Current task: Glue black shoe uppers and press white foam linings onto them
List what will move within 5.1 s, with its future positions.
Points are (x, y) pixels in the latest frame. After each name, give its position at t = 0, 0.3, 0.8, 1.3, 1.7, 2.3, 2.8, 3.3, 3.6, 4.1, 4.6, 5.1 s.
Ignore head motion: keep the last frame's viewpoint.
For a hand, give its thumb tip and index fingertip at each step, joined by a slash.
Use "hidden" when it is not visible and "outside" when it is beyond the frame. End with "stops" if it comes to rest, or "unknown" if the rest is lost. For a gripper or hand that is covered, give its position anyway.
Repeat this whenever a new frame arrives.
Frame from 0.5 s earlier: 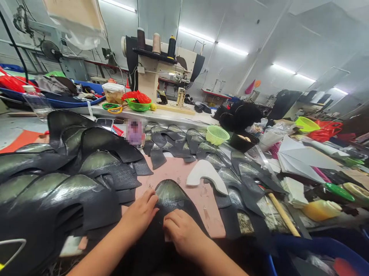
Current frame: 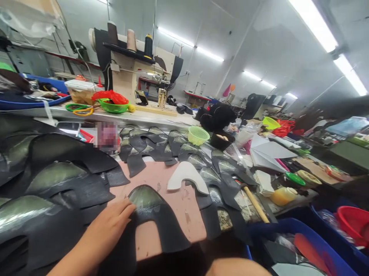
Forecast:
black shoe upper: (149, 209) (156, 206) (138, 221) (138, 221) (138, 221) (138, 221) (138, 221) (138, 221) (138, 221) (138, 221) (144, 219) (137, 228)
white foam lining: (186, 172) (186, 172) (183, 171) (189, 174) (188, 238) (139, 208) (139, 209) (140, 206) (140, 206) (143, 204) (145, 203) (132, 215)
left hand: (127, 215)/(135, 209) (137, 210)/(149, 206) (179, 180)/(181, 172) (182, 175)/(183, 172) (171, 237)/(171, 239) (124, 215)/(130, 206) (125, 218)/(133, 211) (125, 214)/(132, 206) (125, 213)/(132, 207) (126, 213)/(132, 206) (127, 210)/(131, 203) (126, 213)/(133, 206)
right hand: outside (192, 172)/(192, 167) (188, 171)/(186, 170) (189, 163)/(186, 171) (176, 183)/(170, 184) (154, 206)/(145, 201) (154, 209)/(145, 203) (155, 205)/(146, 200) (155, 205)/(147, 199) (164, 210)/(158, 205) (179, 227)/(173, 225) (133, 202)/(124, 196)

